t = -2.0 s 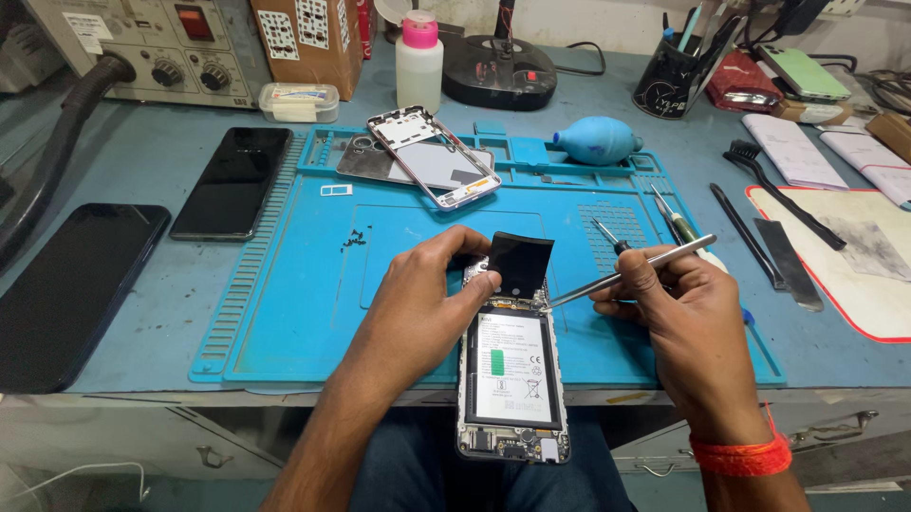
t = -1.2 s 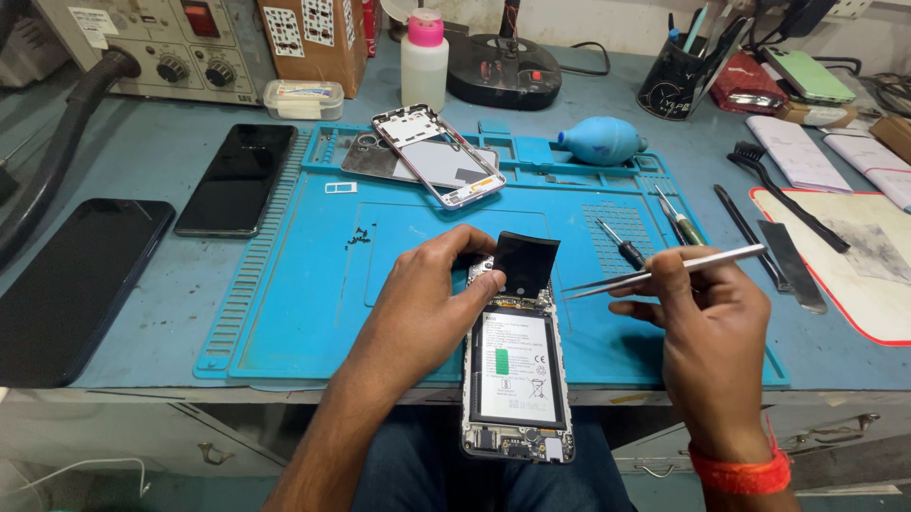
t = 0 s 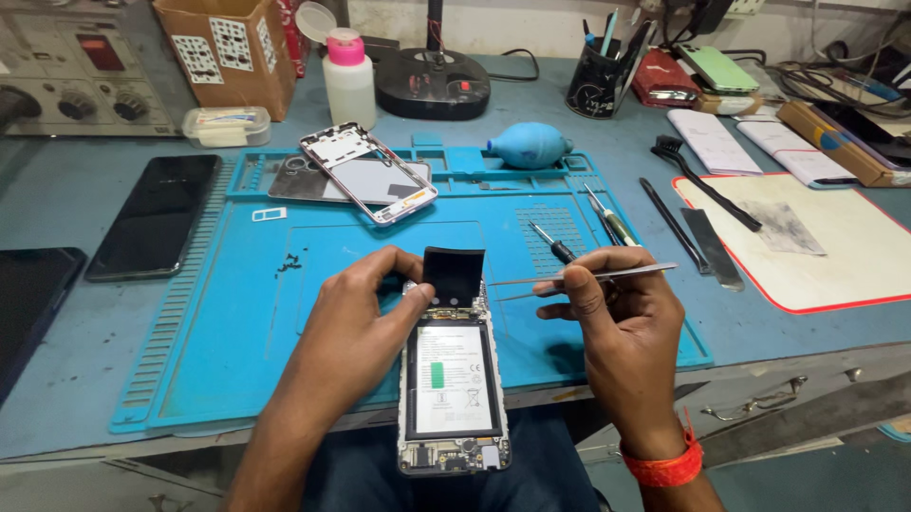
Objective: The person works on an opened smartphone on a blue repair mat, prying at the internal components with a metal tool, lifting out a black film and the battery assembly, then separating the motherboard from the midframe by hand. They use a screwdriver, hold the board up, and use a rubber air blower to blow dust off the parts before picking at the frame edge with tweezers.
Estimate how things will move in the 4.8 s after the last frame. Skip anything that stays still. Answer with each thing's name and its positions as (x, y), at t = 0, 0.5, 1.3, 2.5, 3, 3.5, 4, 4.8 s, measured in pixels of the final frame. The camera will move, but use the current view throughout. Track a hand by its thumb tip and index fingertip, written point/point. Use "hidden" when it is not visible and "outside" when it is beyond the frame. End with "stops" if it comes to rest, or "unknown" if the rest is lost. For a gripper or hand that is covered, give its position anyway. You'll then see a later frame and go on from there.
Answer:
opened smartphone with white battery and black film flap: (451, 370) (442, 373) (417, 370) (418, 372) (415, 373) (425, 371) (416, 374) (406, 373)
metal tweezers: (584, 279) (567, 293) (456, 294) (437, 302) (490, 274) (464, 254) (464, 254) (474, 287)
left hand: (425, 296)/(414, 286) (412, 300)/(422, 290) (373, 298)/(397, 267) (371, 300)/(397, 268) (368, 303)/(392, 269) (383, 302)/(405, 270) (372, 305)/(396, 271) (360, 304)/(385, 272)
right hand: (574, 270)/(573, 265) (559, 279)/(565, 275) (464, 316)/(449, 311) (440, 320)/(445, 306) (497, 284)/(498, 248) (443, 309)/(465, 302) (448, 306)/(454, 297) (494, 296)/(511, 286)

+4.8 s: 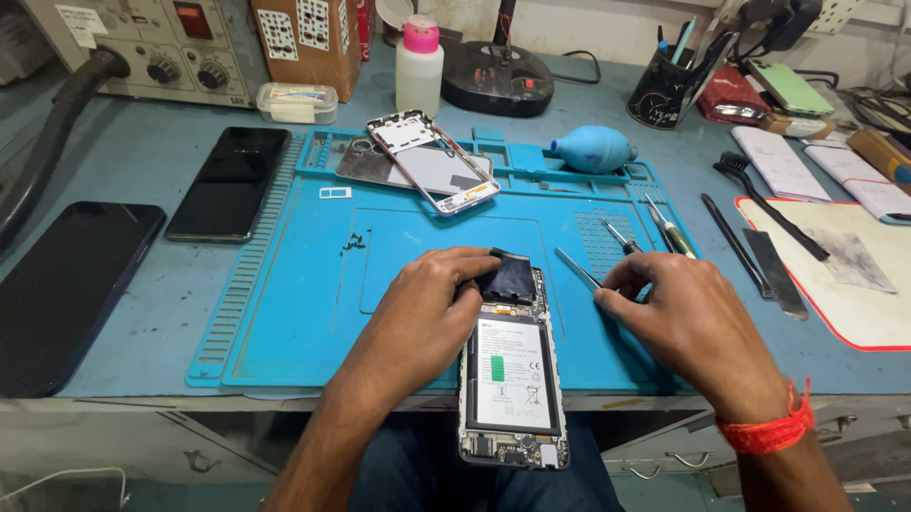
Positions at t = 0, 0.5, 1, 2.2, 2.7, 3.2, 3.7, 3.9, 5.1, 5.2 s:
metal tweezers: (598, 286) (566, 263) stops
left hand: (473, 290)/(494, 261) (468, 290)/(489, 262) (469, 291)/(490, 262) (467, 291)/(489, 265) (470, 288)/(491, 261) (501, 291)/(494, 263) (509, 315)/(503, 264) (511, 311)/(506, 263) (514, 319)/(514, 237) (523, 322)/(513, 204)
right hand: (595, 296)/(609, 289) (546, 316)/(532, 302) (530, 300)/(542, 301) (514, 312)/(507, 300) (511, 303)/(508, 309) (545, 330)/(517, 302) (555, 342)/(524, 316) (563, 343)/(534, 312) (559, 336)/(556, 302) (560, 337)/(563, 285)

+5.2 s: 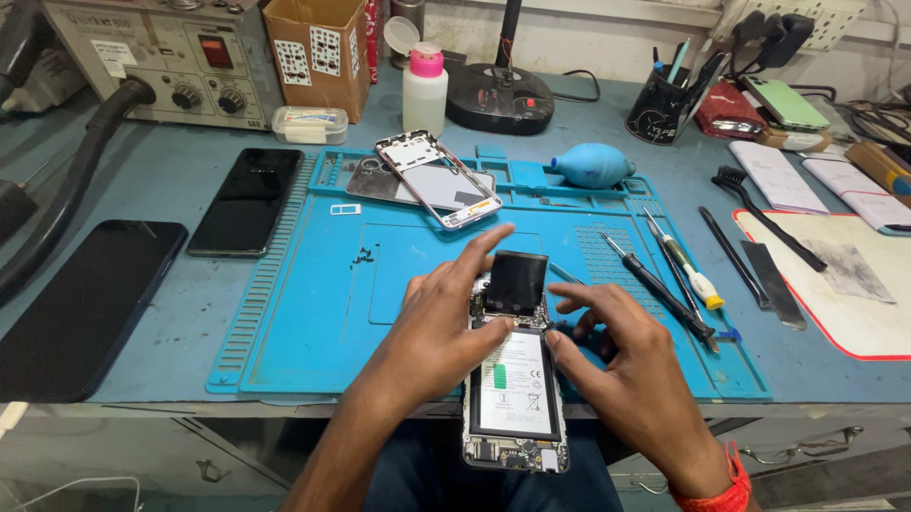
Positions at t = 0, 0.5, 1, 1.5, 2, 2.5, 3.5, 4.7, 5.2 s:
opened smartphone with white battery and black film flap: (514, 371) (516, 372) (516, 372) (517, 373) (513, 372) (495, 372) (493, 364) (520, 375) (527, 377)
metal tweezers: (564, 276) (564, 276) (564, 276) (612, 304) (635, 269) (602, 288) (624, 321) (569, 308) (572, 330)
left hand: (517, 327)/(508, 221) (500, 338)/(519, 251) (501, 342)/(501, 249) (504, 283)/(496, 265) (514, 309)/(505, 277) (503, 327)/(496, 275) (434, 305)/(435, 272) (499, 432)/(515, 394) (504, 427)/(521, 394)
right hand: (552, 341)/(555, 294) (552, 352)/(545, 326) (549, 354)/(544, 329) (620, 312)/(630, 299) (628, 278)/(628, 252) (570, 300)/(570, 292) (607, 311)/(594, 299) (557, 309)/(548, 305) (551, 338)/(541, 321)

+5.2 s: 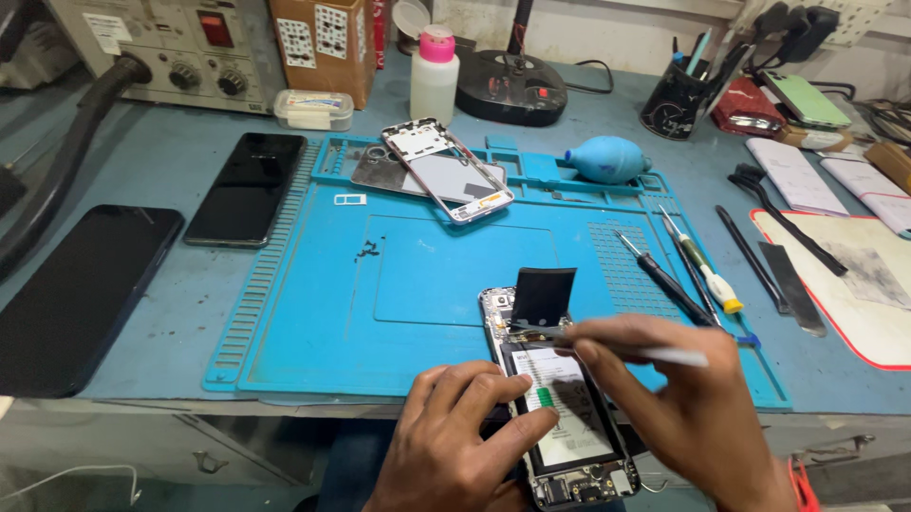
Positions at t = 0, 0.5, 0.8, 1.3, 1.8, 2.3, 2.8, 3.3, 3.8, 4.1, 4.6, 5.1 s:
opened smartphone with white battery and black film flap: (552, 391) (554, 389) (552, 390) (551, 388) (557, 391) (562, 395) (573, 386) (565, 385) (573, 359) (573, 360) (567, 369) (568, 371)
metal tweezers: (612, 346) (596, 300) (590, 297) (610, 372) (609, 316) (724, 349) (655, 279) (650, 283) (705, 301) (696, 304) stops
left hand: (528, 447)/(548, 412) (540, 467)/(544, 410) (519, 475)/(540, 410) (522, 468)/(540, 409) (536, 466)/(548, 408) (536, 479)/(554, 413) (568, 472)/(570, 456) (545, 471)/(546, 457) (579, 403)/(530, 274) (584, 362)/(553, 265) (577, 371)/(543, 275) (580, 373)/(545, 277)
right hand: (585, 352)/(573, 332) (581, 308)/(571, 309) (580, 306)/(571, 304) (585, 373)/(578, 347) (595, 323)/(577, 317) (720, 345)/(695, 323) (633, 293)/(617, 291) (635, 299)/(620, 313) (658, 306)/(633, 318) (657, 308)/(623, 307) (644, 312)/(611, 317) (647, 313)/(613, 318)

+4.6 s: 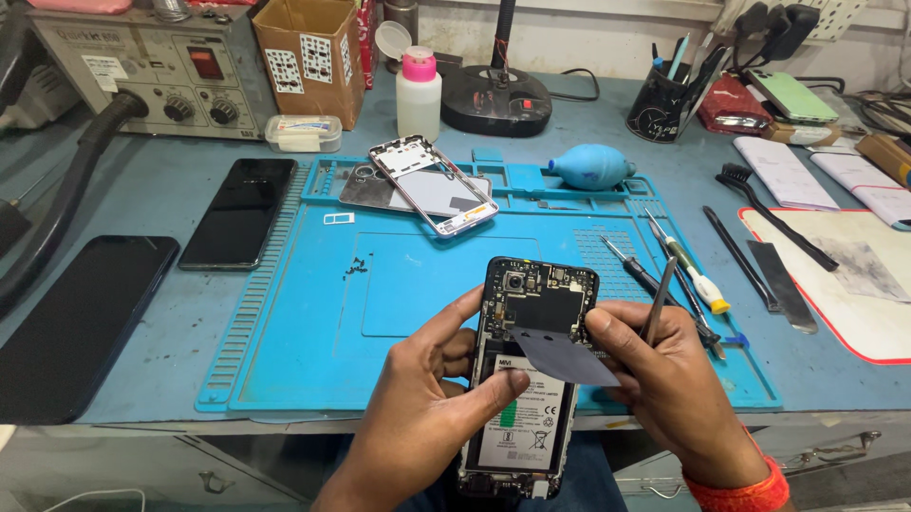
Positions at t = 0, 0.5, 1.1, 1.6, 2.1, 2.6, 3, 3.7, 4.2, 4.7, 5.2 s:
opened smartphone with white battery and black film flap: (528, 378) (528, 380) (527, 381) (524, 381) (523, 381) (518, 379) (515, 379) (506, 384) (496, 375) (495, 366) (495, 366)
metal tweezers: (656, 309) (657, 308) (656, 306) (656, 308) (658, 308) (617, 326) (631, 352) stops
black precision screwdriver: (649, 284) (649, 284) (649, 284) (649, 284) (649, 284) (649, 284) (649, 284) (649, 236) (580, 204) (541, 203) (531, 203)
left hand: (525, 380)/(498, 288) (527, 383)/(500, 291) (524, 386)/(499, 295) (520, 388)/(495, 295) (518, 385)/(494, 296) (513, 363)/(477, 263) (522, 349)/(502, 303) (511, 352)/(475, 291) (473, 365)/(484, 337) (477, 350)/(479, 328) (475, 351)/(477, 330)
right hand: (599, 319)/(570, 325) (601, 320)/(572, 326) (596, 320)/(568, 326) (594, 322)/(567, 327) (605, 309)/(577, 322) (611, 328)/(604, 300) (663, 294)/(676, 275) (640, 252)/(644, 220) (585, 203)/(617, 134) (539, 208)/(558, 136) (528, 208)/(544, 132)

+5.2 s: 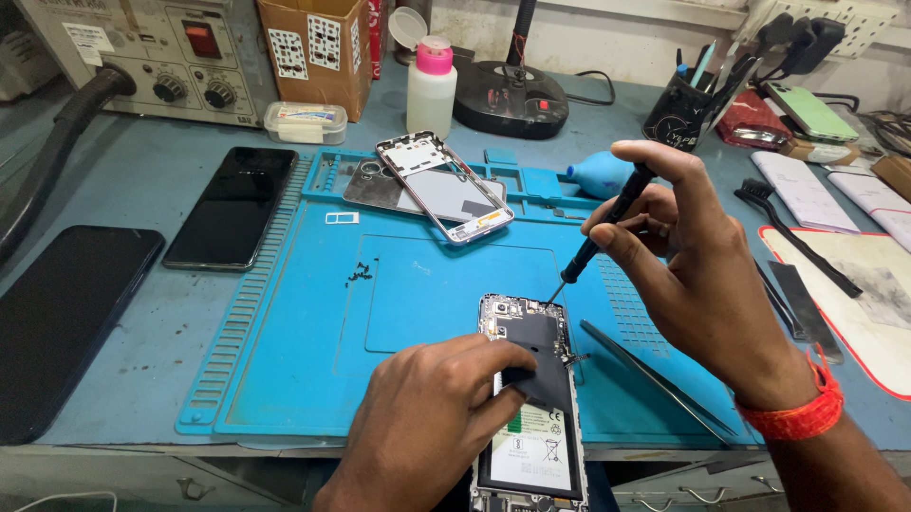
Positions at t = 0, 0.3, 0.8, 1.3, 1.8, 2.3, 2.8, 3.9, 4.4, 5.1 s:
opened smartphone with white battery and black film flap: (528, 405) (527, 407) (529, 409) (529, 415) (534, 418) (552, 400) stops
black precision screwdriver: (602, 230) (600, 232) (595, 233) (587, 238) (603, 231) (654, 207) (676, 197) (655, 209) (647, 218) (637, 228)
left hand: (519, 400)/(520, 373) (520, 400)/(522, 371) (521, 401)/(525, 373) (527, 411)/(534, 374) (542, 423)/(537, 378) (573, 289)/(572, 231) (649, 242)/(658, 162) (638, 259)/(640, 154) (621, 262)/(631, 178) (611, 274)/(625, 190)
right hand: (595, 234)/(624, 146) (595, 234)/(621, 146) (582, 235)/(609, 148) (579, 243)/(586, 154) (598, 241)/(589, 142) (626, 233)/(642, 114) (652, 203)/(674, 110) (646, 217)/(642, 126) (647, 225)/(643, 140) (630, 236)/(630, 156)

